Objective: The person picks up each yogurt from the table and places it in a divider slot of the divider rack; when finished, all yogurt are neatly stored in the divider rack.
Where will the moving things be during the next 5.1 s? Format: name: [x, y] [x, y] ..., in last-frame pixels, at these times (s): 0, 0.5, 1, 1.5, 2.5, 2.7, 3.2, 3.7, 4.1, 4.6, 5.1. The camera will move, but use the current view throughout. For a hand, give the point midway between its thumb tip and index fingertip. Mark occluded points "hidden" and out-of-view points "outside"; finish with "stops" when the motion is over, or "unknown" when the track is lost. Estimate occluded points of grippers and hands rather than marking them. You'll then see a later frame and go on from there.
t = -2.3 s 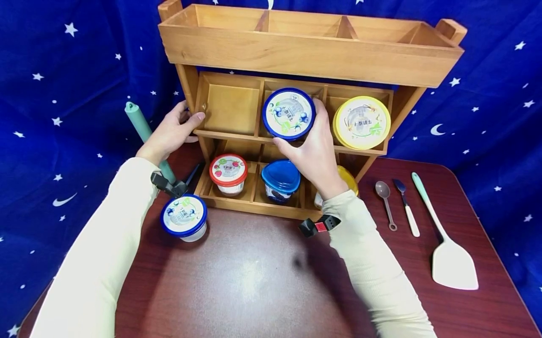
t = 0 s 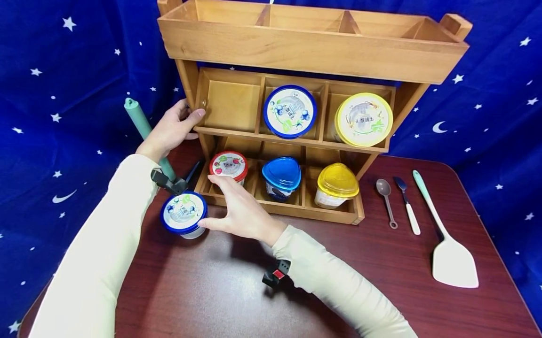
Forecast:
yogurt cup with round blue-rimmed lid: [185, 215] [185, 215] [185, 214] [185, 214] [185, 213] [187, 212] [210, 206] [226, 189] [227, 152] [219, 109] [220, 101]
right hand: [213, 199] [206, 212] [202, 211] [195, 213] [196, 214] [199, 213] [221, 205] [238, 189] [240, 155] [233, 112] [234, 103]

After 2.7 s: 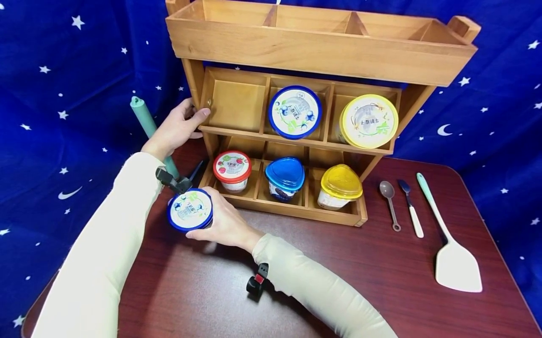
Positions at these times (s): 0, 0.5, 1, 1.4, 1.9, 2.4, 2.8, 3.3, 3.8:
yogurt cup with round blue-rimmed lid: [191, 211] [213, 205] [230, 188] [231, 152] [224, 109] [225, 100] [226, 103] stops
right hand: [202, 212] [224, 204] [242, 189] [245, 155] [238, 112] [239, 103] stops

